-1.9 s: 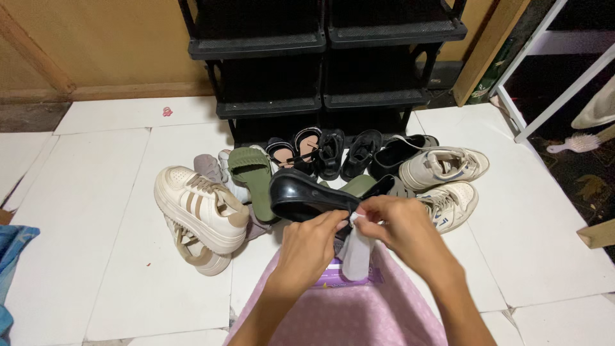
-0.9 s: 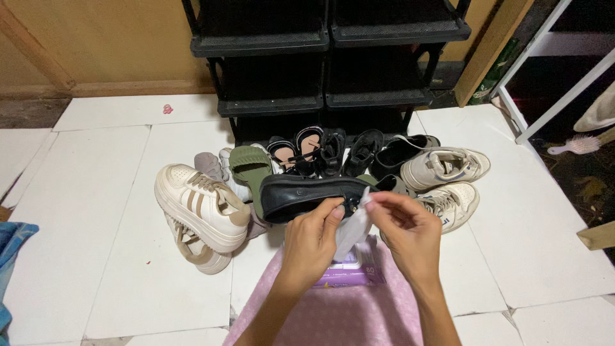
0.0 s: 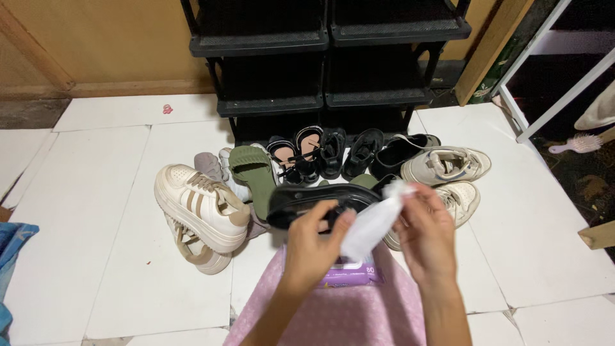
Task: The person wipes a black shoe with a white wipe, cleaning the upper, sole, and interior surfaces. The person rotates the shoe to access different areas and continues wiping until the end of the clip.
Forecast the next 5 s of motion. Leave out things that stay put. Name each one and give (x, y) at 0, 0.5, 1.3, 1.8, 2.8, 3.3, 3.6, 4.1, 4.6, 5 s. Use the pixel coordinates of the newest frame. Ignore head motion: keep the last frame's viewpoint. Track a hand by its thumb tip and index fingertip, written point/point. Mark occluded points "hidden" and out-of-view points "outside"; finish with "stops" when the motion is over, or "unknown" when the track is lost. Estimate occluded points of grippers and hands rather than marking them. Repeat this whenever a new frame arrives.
black shoe with flower ornament: (322, 204) (340, 196) (340, 186) (343, 187) (344, 187) (341, 190) (342, 183) (344, 182) (334, 188) (324, 194)
white wipe: (373, 224) (410, 216) (377, 229) (355, 234) (353, 241) (366, 216) (357, 219) (353, 226) (369, 209) (371, 205)
left hand: (351, 213)/(338, 202) (338, 200)/(340, 188) (327, 197)/(334, 182) (328, 199)/(334, 184) (327, 199)/(334, 185) (330, 201)/(337, 187) (327, 193)/(335, 181) (330, 191)/(339, 182) (337, 194)/(338, 181) (345, 200)/(334, 186)
right hand: (406, 195)/(406, 182) (427, 194)/(439, 180) (392, 205)/(397, 190) (367, 207)/(372, 199) (366, 211)/(369, 205) (379, 190)/(383, 182) (371, 191)/(374, 184) (368, 201)/(369, 194) (377, 193)/(380, 185) (379, 194)/(381, 185)

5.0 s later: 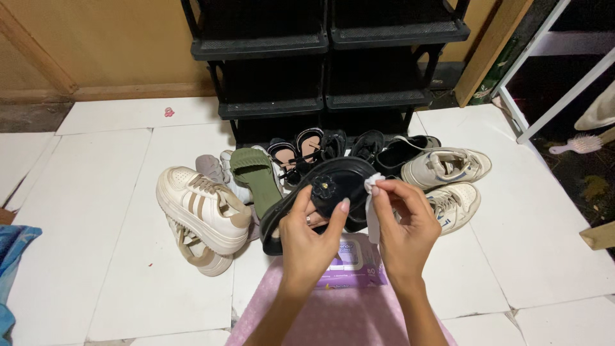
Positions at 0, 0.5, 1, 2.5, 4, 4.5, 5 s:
black shoe with flower ornament: (325, 195) (322, 193) (330, 194) (315, 198) (305, 192) (301, 190) (301, 188)
white wipe: (372, 207) (391, 221) (371, 215) (369, 235) (374, 233) (373, 227) (373, 220)
left hand: (346, 202)/(335, 188) (339, 200)/(331, 184) (343, 199)/(336, 185) (338, 196)/(329, 184) (346, 208)/(327, 183) (340, 213)/(327, 187) (338, 219)/(328, 192)
right hand: (379, 195)/(382, 187) (395, 197)/(400, 179) (375, 198)/(378, 186) (372, 216)/(375, 207) (381, 210)/(382, 201) (373, 208)/(372, 199) (370, 205)/(369, 197)

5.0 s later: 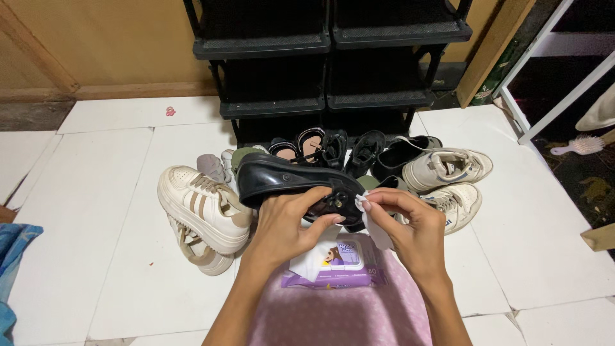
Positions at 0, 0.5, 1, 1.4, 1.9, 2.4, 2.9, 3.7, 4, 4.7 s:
black shoe with flower ornament: (302, 187) (303, 185) (306, 188) (315, 195) (317, 194) (312, 194) (326, 203) (341, 206) (329, 202) (330, 195)
white wipe: (373, 219) (368, 211) (357, 198) (396, 208) (372, 201) (373, 214) (366, 204) (376, 181) (361, 175) (354, 197)
left hand: (338, 218)/(328, 191) (340, 224)/(332, 196) (345, 229)/(340, 203) (349, 231)/(338, 205) (351, 231)/(343, 205) (348, 233)/(339, 207) (356, 247)/(354, 222) (346, 209)/(348, 200) (330, 197)/(343, 188) (323, 192)/(339, 187)
right hand: (370, 204)/(369, 196) (365, 202)/(364, 189) (364, 194)/(361, 188) (402, 191)/(403, 182) (370, 194)/(369, 183) (370, 212)/(369, 202) (366, 198)/(365, 190) (386, 183)/(382, 171) (368, 188)/(361, 168) (366, 225)/(350, 194)

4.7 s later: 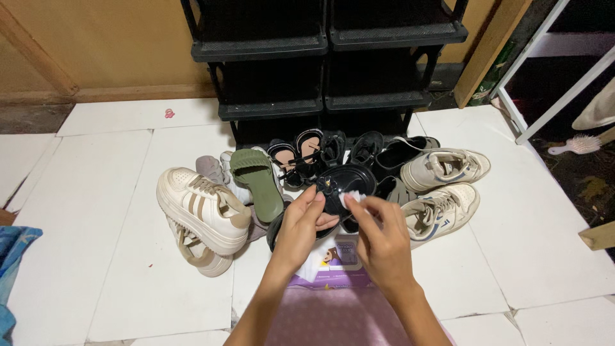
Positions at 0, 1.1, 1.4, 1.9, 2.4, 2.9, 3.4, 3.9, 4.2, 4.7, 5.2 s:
black shoe with flower ornament: (329, 197) (334, 186) (333, 186) (331, 190) (336, 199) (327, 190) (332, 190) (318, 200) (312, 195) (327, 174) (323, 177)
white wipe: (352, 199) (341, 205) (371, 215) (344, 190) (354, 157) (343, 190) (365, 172) (347, 166) (359, 164) (345, 211) (378, 191)
left hand: (322, 193)/(338, 189) (295, 181)/(329, 174) (331, 196)/(329, 180) (320, 190)/(324, 182) (334, 197)/(335, 191) (323, 191)/(325, 184) (338, 201)/(332, 186) (340, 209)/(328, 194) (335, 200)/(325, 182) (339, 182)/(337, 176) (352, 188)/(347, 173)
right hand: (365, 226)/(348, 196) (354, 233)/(336, 205) (383, 198)/(385, 181) (346, 220)/(344, 199) (361, 187)/(354, 160) (352, 223)/(340, 190) (366, 192)/(368, 170) (374, 192)/(348, 162) (372, 195)/(358, 163) (349, 206)/(354, 187) (387, 186)/(393, 164)

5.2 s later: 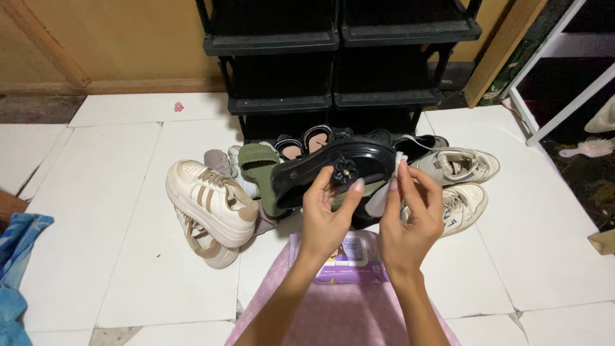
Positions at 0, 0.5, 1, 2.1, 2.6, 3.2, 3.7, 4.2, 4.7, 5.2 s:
black shoe with flower ornament: (332, 173) (321, 188) (319, 189) (319, 183) (322, 173) (325, 175) (328, 174) stops
white wipe: (386, 187) (385, 160) (383, 160) (382, 163) (366, 153) (363, 157) (389, 162) (352, 168) (355, 170) (381, 166)
left hand: (360, 185)/(356, 169) (354, 196)/(353, 182) (346, 200)/(347, 183) (341, 190)/(347, 177) (342, 187)/(353, 171) (346, 193)/(357, 175) (345, 190)/(357, 173) (348, 205)/(355, 187) (348, 200)/(361, 183) (355, 196)/(359, 183)
right hand: (395, 183)/(402, 161) (392, 192)/(385, 159) (388, 188)/(385, 160) (388, 186)/(385, 159) (379, 185)/(365, 153) (377, 191)/(360, 158) (399, 182)/(391, 157) (361, 200)/(348, 169) (370, 201)/(355, 172) (395, 196)/(381, 167)

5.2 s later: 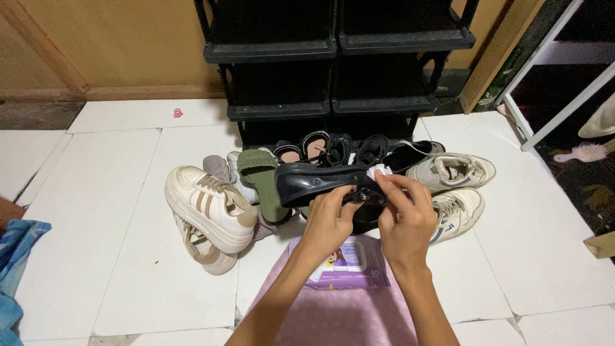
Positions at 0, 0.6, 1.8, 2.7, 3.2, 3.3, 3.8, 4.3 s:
black shoe with flower ornament: (329, 184) (323, 184) (348, 177) (360, 192) (365, 189) (363, 189) (350, 185) (347, 183)
white wipe: (379, 172) (364, 172) (364, 192) (384, 196) (389, 183) (383, 182) (378, 154) (350, 181)
left hand: (352, 202)/(356, 189) (353, 202)/(351, 189) (338, 178)/(341, 172) (339, 173)/(349, 173) (360, 190)/(358, 175) (357, 188)/(361, 173) (343, 180)/(349, 170) (336, 184)/(341, 166)
right hand: (392, 202)/(378, 174) (381, 204)/(362, 174) (367, 210)/(364, 189) (370, 203)/(381, 178) (379, 186)/(389, 163) (377, 187)/(384, 163) (384, 170)/(384, 155) (365, 217)/(348, 184)

